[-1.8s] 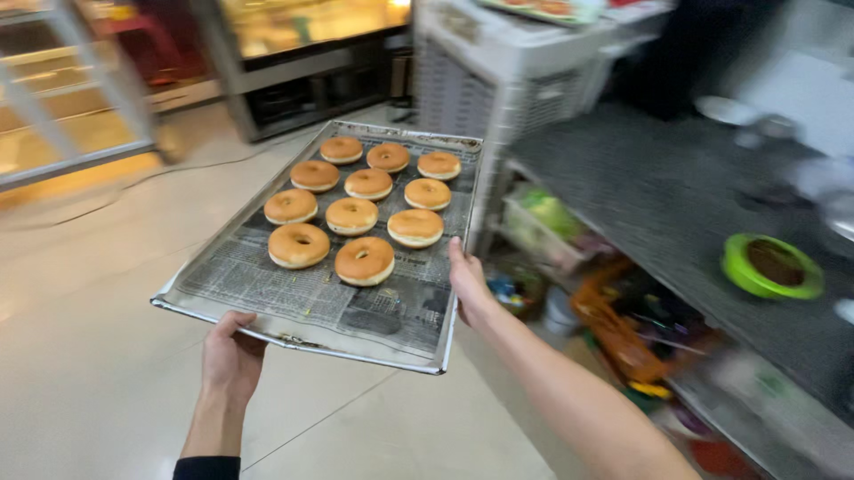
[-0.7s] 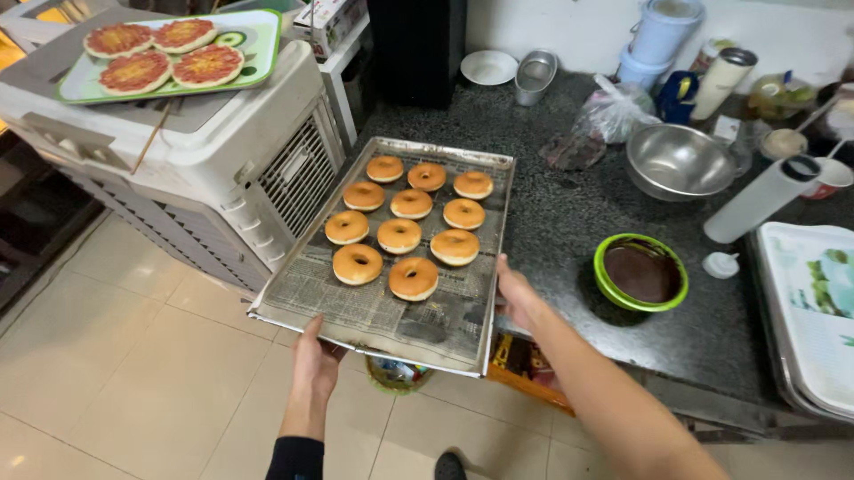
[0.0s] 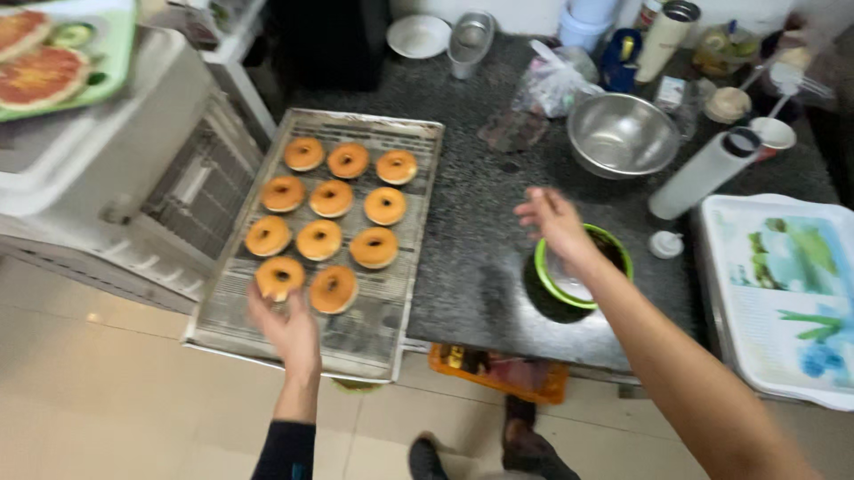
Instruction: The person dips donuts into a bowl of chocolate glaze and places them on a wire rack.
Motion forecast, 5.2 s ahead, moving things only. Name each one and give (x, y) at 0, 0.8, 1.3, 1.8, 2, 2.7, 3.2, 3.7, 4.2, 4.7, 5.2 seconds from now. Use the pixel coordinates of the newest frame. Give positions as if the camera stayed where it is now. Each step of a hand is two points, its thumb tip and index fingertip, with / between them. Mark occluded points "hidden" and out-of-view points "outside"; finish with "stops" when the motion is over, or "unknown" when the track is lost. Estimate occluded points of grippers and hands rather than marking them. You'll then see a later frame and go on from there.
green bowl of chocolate glaze: (583, 267) (546, 243) (471, 236) (478, 237) stops
ring donut: (334, 289) (334, 289) (334, 289) (334, 289) (339, 281) (417, 192) (476, 178) (481, 200) (492, 221) stops
left hand: (296, 297)/(257, 289) (509, 229)/(511, 236) (423, 237)/(421, 236) (323, 277)/(310, 288) (335, 271)/(310, 279) (412, 188)/(398, 180) (506, 179)/(479, 174) (504, 207)/(482, 195) (507, 234)/(491, 223) stops
right hand: (535, 193)/(526, 194) (591, 201)/(571, 225) (498, 182)/(498, 199) (390, 190)/(388, 190) (369, 223)/(367, 218) (434, 161)/(409, 176) (499, 155)/(471, 170) (545, 145)/(522, 166) (561, 173)/(548, 183) stops

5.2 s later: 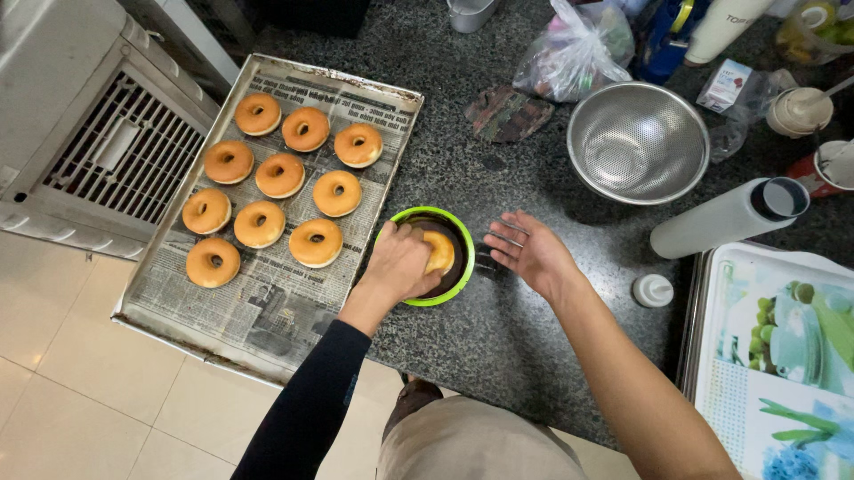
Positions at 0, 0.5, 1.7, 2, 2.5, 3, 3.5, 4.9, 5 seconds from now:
ring donut: (430, 253) (429, 254) (320, 269) (262, 292) (272, 306) (276, 314) stops
ring donut: (212, 263) (212, 263) (212, 263) (212, 263) (212, 263) (216, 254) (206, 253) (406, 239) (413, 244)
left hand: (437, 276)/(419, 260) (437, 276)/(422, 258) (283, 279)/(307, 261) (211, 311)/(224, 300) (208, 313)/(226, 313) (166, 266)/(146, 259) (171, 243)/(140, 247) (414, 269)/(397, 240) (419, 276)/(404, 253)
right hand: (521, 212)/(504, 218) (516, 210)/(501, 216) (352, 263)/(334, 251) (285, 279)/(272, 268) (290, 282)/(283, 281) (243, 236)/(243, 238) (237, 231)/(240, 231) (478, 184)/(469, 192) (490, 189)/(483, 194)

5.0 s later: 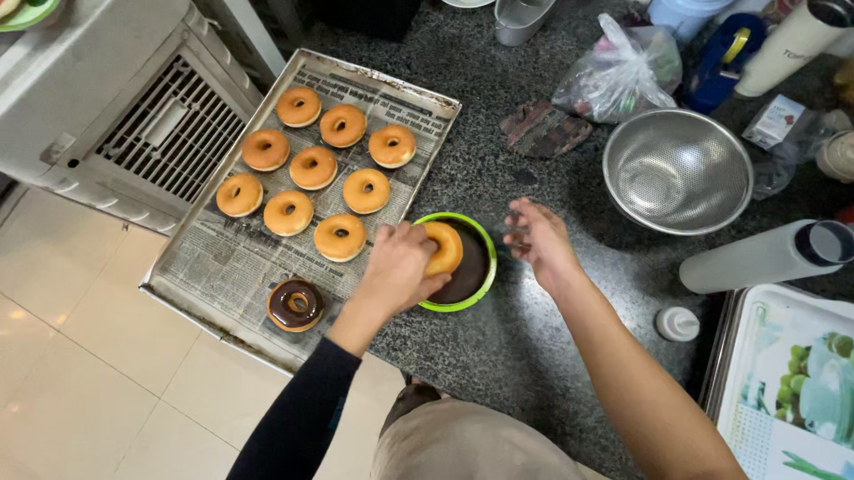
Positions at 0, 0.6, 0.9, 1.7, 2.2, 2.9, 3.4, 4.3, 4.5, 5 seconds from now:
ring donut: (438, 249) (453, 257) (453, 260) (451, 255) (450, 250) (343, 239) (225, 256) (248, 282) stops
ring donut: (340, 237) (340, 237) (340, 237) (340, 237) (340, 237) (340, 237) (340, 237) (321, 226) (324, 228) (352, 210)
left hand: (444, 281)/(431, 257) (460, 286)/(445, 268) (461, 288)/(445, 268) (462, 282)/(448, 261) (465, 273)/(446, 253) (295, 244)/(319, 223) (168, 279)/(186, 267) (159, 253)/(167, 255) (183, 244)/(187, 240) (312, 222)/(333, 217)
right hand: (522, 202)/(514, 207) (537, 218)/(526, 222) (537, 221)/(526, 223) (532, 221)/(522, 222) (537, 231)/(530, 232) (379, 238)/(366, 216) (244, 236)/(229, 232) (295, 254)/(270, 199) (305, 259)/(278, 197) (321, 250)/(333, 160)

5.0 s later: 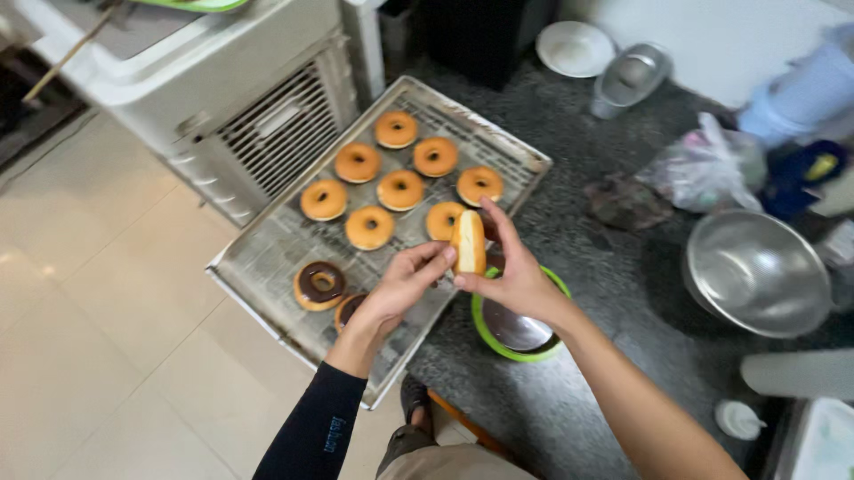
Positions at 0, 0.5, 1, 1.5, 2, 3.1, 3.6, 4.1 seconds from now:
ring donut: (468, 245) (534, 278) (534, 313) (530, 314) (530, 314) (549, 307) (538, 296) (455, 269)
left hand: (452, 254)/(463, 251) (562, 298)/(539, 294) (553, 345)/(546, 318) (548, 345)/(542, 320) (547, 345)/(539, 322) (571, 343)/(558, 316) (563, 316)/(538, 305) (426, 267)/(457, 257)
right hand: (458, 282)/(484, 200) (596, 282)/(609, 246) (633, 289)/(623, 283) (629, 293)/(619, 287) (629, 292)/(619, 287) (639, 295)/(630, 289) (645, 299)/(638, 292) (518, 291)/(502, 261)

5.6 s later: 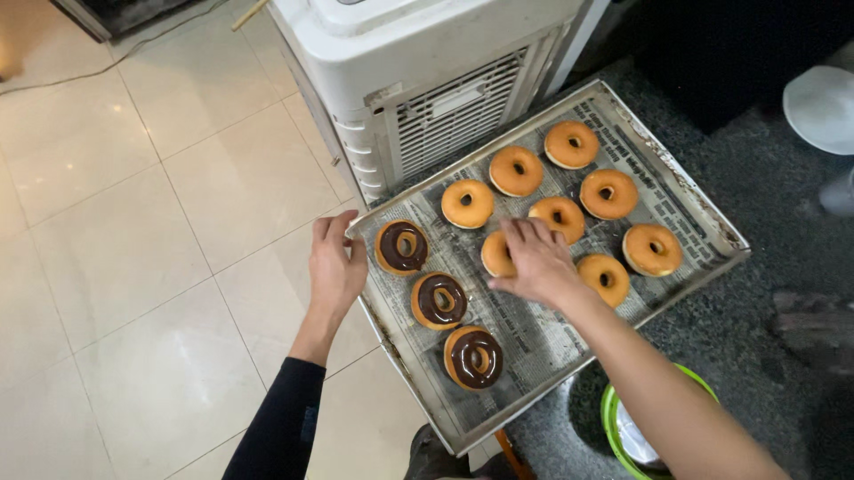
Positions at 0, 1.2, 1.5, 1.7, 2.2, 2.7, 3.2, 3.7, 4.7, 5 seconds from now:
ring donut: (506, 253) (721, 465) (708, 456) (707, 475) outside (674, 476) (675, 477) outside (691, 452) (637, 416)
left hand: (358, 237)/(354, 212) outside outside outside outside outside outside outside (705, 471)/(702, 453) (617, 407)/(657, 414)
right hand: (491, 282)/(503, 209) outside/(817, 467) outside/(814, 477) outside outside outside outside outside outside outside/(706, 444)

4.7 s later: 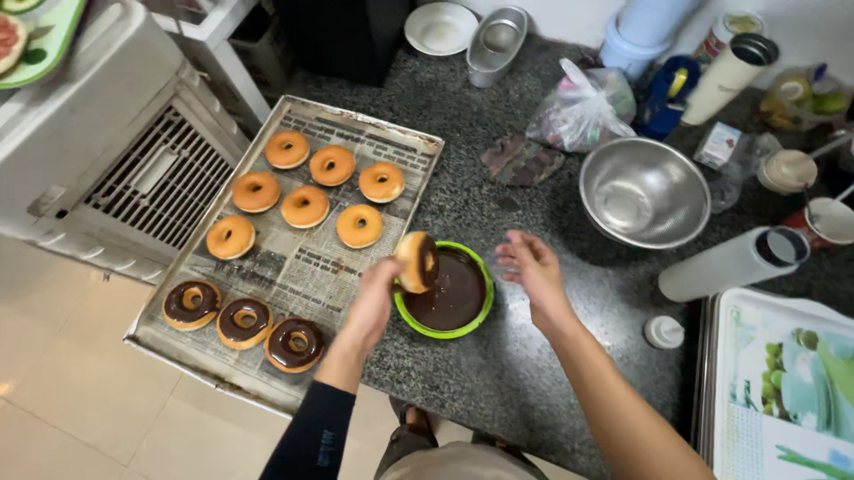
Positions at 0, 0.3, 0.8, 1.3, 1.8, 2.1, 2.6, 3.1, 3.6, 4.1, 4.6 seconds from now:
ring donut: (416, 261) (348, 263) (315, 276) (321, 290) stops
ring donut: (229, 237) (229, 237) (229, 237) (229, 237) (230, 230) (237, 228) (287, 217) (414, 239) (434, 238) (444, 282) (444, 287)
left hand: (401, 263)/(410, 255) (311, 265)/(343, 251) (275, 264)/(290, 263) (248, 253)/(250, 252) (205, 225)/(191, 231) (219, 219)/(201, 213) (268, 231)/(230, 179) (422, 280)/(404, 237) (451, 267)/(431, 233) (452, 308)/(445, 284) (452, 313)/(443, 290)
right hand: (512, 241)/(505, 236) (392, 272)/(380, 244) (338, 284)/(334, 270) (337, 278)/(340, 258) (281, 208)/(283, 199) (278, 217)/(280, 209) (278, 204)/(277, 199) (440, 202)/(399, 234) (479, 200)/(448, 239) (521, 215)/(497, 232) (518, 226)/(502, 238)

